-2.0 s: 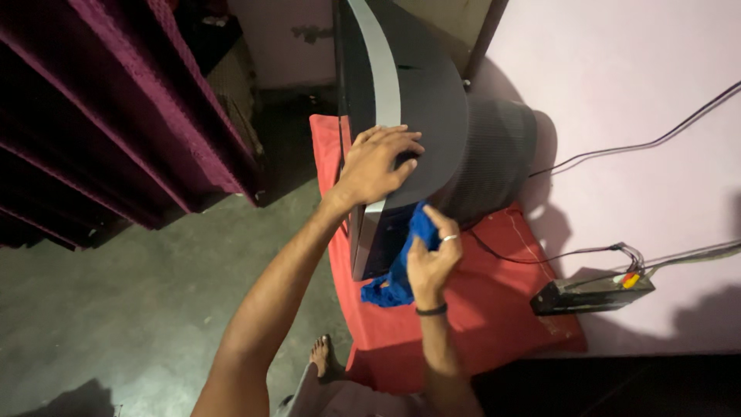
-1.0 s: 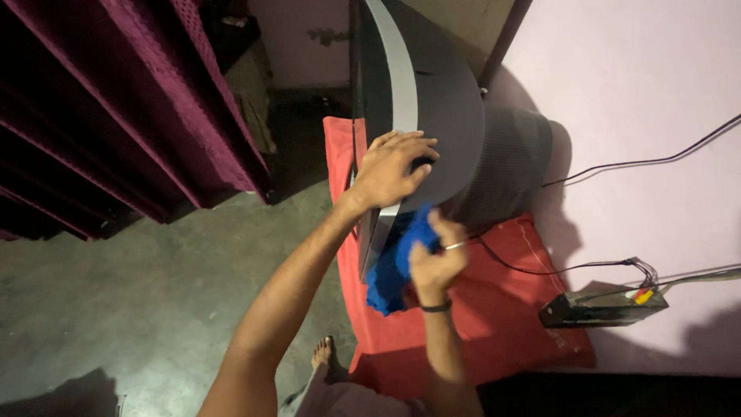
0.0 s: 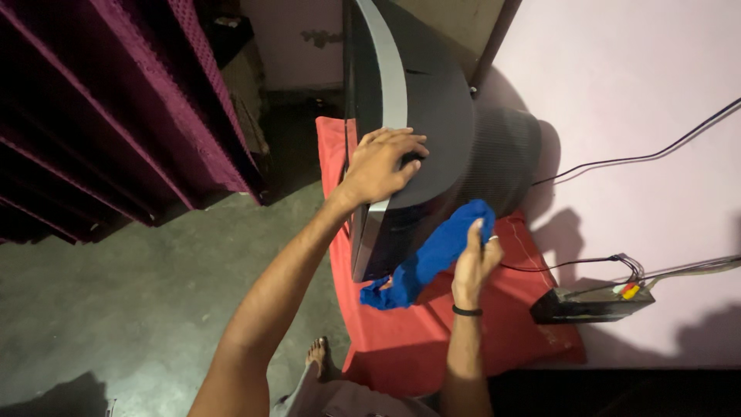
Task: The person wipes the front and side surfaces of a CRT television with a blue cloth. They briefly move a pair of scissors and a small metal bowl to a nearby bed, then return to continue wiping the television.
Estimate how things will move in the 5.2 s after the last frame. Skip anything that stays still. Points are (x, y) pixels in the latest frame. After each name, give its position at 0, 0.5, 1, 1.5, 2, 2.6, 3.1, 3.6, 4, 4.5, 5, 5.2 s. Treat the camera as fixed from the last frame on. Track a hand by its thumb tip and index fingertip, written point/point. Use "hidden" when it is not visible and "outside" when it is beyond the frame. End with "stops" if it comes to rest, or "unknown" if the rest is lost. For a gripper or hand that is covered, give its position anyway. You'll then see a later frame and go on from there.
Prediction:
blue cloth: (431, 255) (376, 240) (416, 245) (415, 248) (384, 255) (381, 261) (357, 281) (363, 280) (389, 253) (375, 286) (374, 263) (365, 270)
right hand: (480, 219)/(468, 237) (352, 268)/(377, 229) (465, 189)/(477, 168) (389, 246)/(420, 217) (383, 252)/(397, 228) (388, 246)/(395, 228) (372, 263)/(365, 242) (373, 264)/(368, 246) (405, 230)/(407, 215) (387, 281)/(386, 260) (379, 250)/(391, 230) (376, 254)/(392, 236)

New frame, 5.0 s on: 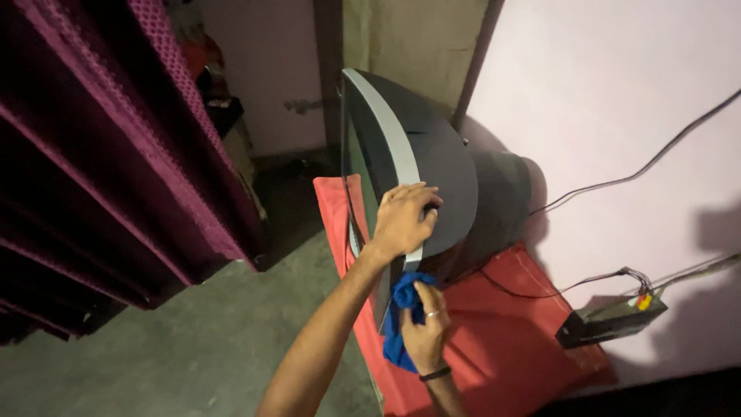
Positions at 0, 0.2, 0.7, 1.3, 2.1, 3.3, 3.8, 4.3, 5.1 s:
blue cloth: (403, 315) (395, 323) (394, 331) (388, 332) (397, 334) (422, 304) (413, 298) (430, 297) (413, 311)
left hand: (433, 216)/(436, 204) (433, 214)/(437, 203) (432, 216)/(437, 204) (432, 218)/(436, 208) (440, 219)/(435, 198) (442, 225)/(432, 196) stops
right hand: (406, 301)/(417, 281) (403, 306)/(418, 287) (397, 319)/(404, 302) (388, 316)/(400, 300) (388, 325)/(396, 313) (445, 263)/(449, 252) (421, 278)/(445, 268) (425, 283)/(446, 276) (422, 284)/(425, 278)

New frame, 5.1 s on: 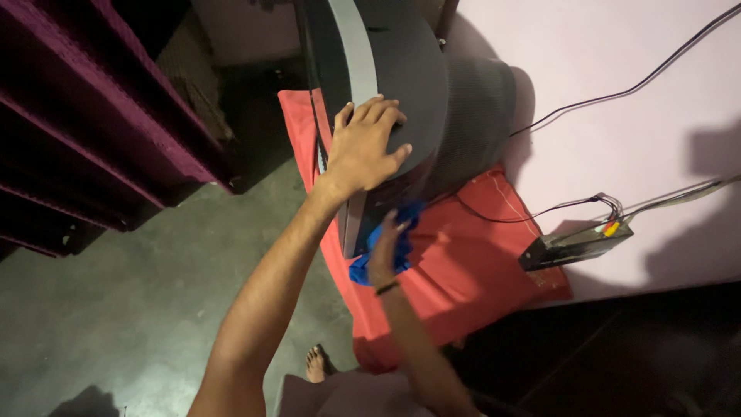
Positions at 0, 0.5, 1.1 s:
blue cloth: (382, 243) (376, 248) (377, 258)
right hand: (391, 217)/(396, 210) (392, 210)/(406, 206) (346, 254)/(363, 241)

